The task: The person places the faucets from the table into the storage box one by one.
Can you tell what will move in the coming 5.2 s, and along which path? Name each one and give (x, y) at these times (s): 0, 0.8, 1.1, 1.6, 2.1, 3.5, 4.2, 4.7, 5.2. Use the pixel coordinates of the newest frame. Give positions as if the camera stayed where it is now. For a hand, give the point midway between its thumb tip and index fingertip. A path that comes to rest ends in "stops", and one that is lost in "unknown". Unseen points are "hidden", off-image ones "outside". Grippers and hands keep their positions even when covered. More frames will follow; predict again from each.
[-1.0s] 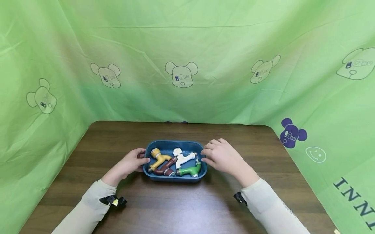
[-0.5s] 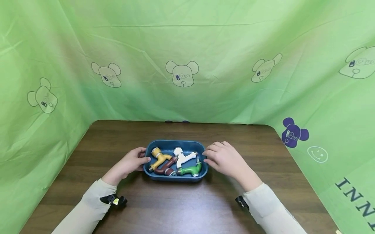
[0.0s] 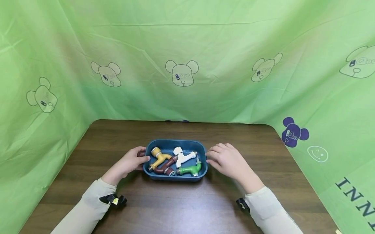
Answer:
left hand: (159, 153) (158, 153) (158, 152) (158, 152) (157, 151) (152, 146) (151, 147) (151, 150) (151, 150)
right hand: (216, 158) (219, 158) (217, 158) (219, 156) (221, 155) (227, 153) (230, 151) (233, 150) (233, 150)

